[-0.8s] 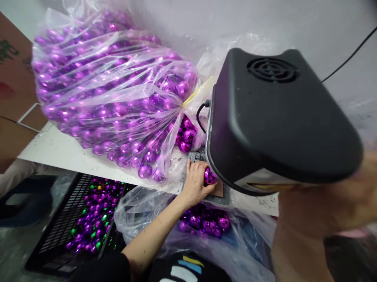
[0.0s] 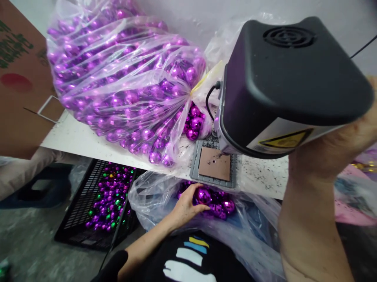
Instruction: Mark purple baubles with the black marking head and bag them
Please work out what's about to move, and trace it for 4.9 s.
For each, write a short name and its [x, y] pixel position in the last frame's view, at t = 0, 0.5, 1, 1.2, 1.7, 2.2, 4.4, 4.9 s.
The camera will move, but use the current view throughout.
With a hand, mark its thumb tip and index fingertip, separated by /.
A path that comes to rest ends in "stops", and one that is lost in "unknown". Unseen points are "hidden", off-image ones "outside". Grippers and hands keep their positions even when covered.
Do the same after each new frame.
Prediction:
purple faceted bauble: hidden hidden hidden hidden [195, 140] [208, 158] [215, 164] [214, 188]
left hand: [210, 209]/[204, 186] [211, 208]/[205, 186] [190, 165]/[195, 160] [190, 144]/[193, 136] [198, 139]/[197, 132] [211, 160]/[208, 151] [223, 167]/[221, 155] [216, 197]/[222, 180]

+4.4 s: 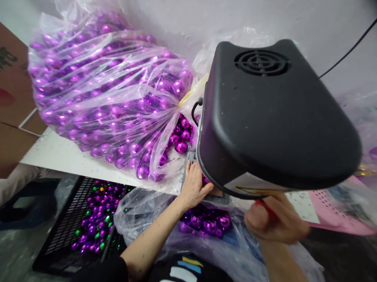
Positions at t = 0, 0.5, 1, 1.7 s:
purple faceted bauble: [206, 179] [205, 206] hidden hidden
purple faceted bauble: hidden hidden [180, 146] [203, 170]
left hand: [214, 182]/[211, 169] [207, 216]/[213, 198] [183, 150]/[183, 140] [206, 175]/[205, 166]

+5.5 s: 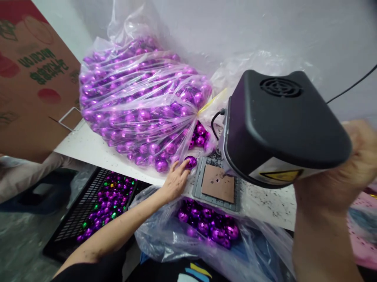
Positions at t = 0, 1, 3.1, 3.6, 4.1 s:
purple faceted bauble: [190, 162] [211, 179] [220, 181] stops
left hand: [184, 175]/[191, 171] [215, 185]/[212, 172] [228, 186]/[226, 176] [229, 186]/[226, 174] [229, 185]/[224, 171]
right hand: [333, 124]/[322, 147] [357, 120]/[313, 141] unknown

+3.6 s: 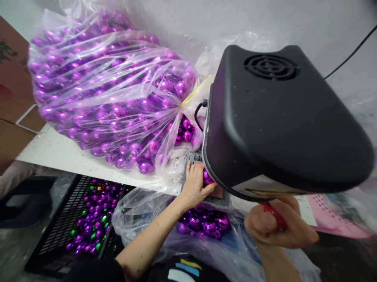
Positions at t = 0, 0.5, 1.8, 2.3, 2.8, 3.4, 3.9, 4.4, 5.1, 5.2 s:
purple faceted bauble: hidden hidden hidden hidden hidden [215, 246] [213, 264] [220, 248] [207, 213] [206, 213]
large tied plastic bag of purple baubles: [112, 91] [112, 91] [103, 101] [96, 109] [109, 107] [105, 98] stops
left hand: [217, 183]/[214, 171] [217, 182]/[212, 168] [148, 68]/[150, 72] [64, 105]/[54, 103] [125, 118]/[115, 105] [185, 210]/[194, 211] [201, 214]/[201, 206] [186, 208]/[195, 201] [211, 213]/[212, 198] [211, 219]/[210, 197]

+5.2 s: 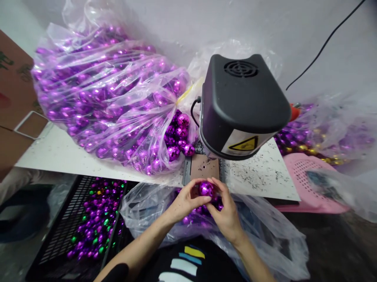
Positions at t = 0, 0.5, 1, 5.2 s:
purple faceted bauble: [206, 190] [197, 164] [203, 162] [205, 166]
red-handled machine lever: [294, 113] [294, 113] [294, 113] [288, 158]
left hand: [211, 198]/[209, 181] [199, 163]/[198, 156] [207, 168]/[202, 156] [211, 171]/[207, 156]
right hand: [206, 198]/[211, 179] [216, 192]/[218, 181] [217, 191]/[215, 185] [281, 149]/[270, 150]

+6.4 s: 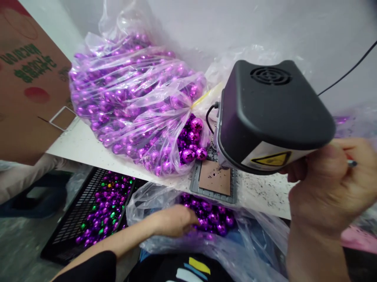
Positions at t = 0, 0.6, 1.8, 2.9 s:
purple faceted bauble: [187, 156] [198, 147] [212, 168] [218, 172]
red-handled machine lever: [348, 162] [346, 154] [340, 125] hidden
left hand: [195, 227]/[195, 230] [200, 155]/[200, 140] [213, 173]/[210, 162] [222, 180]/[223, 167]
right hand: [328, 140]/[303, 150] [325, 136]/[300, 147] [332, 103]/[302, 131] unknown

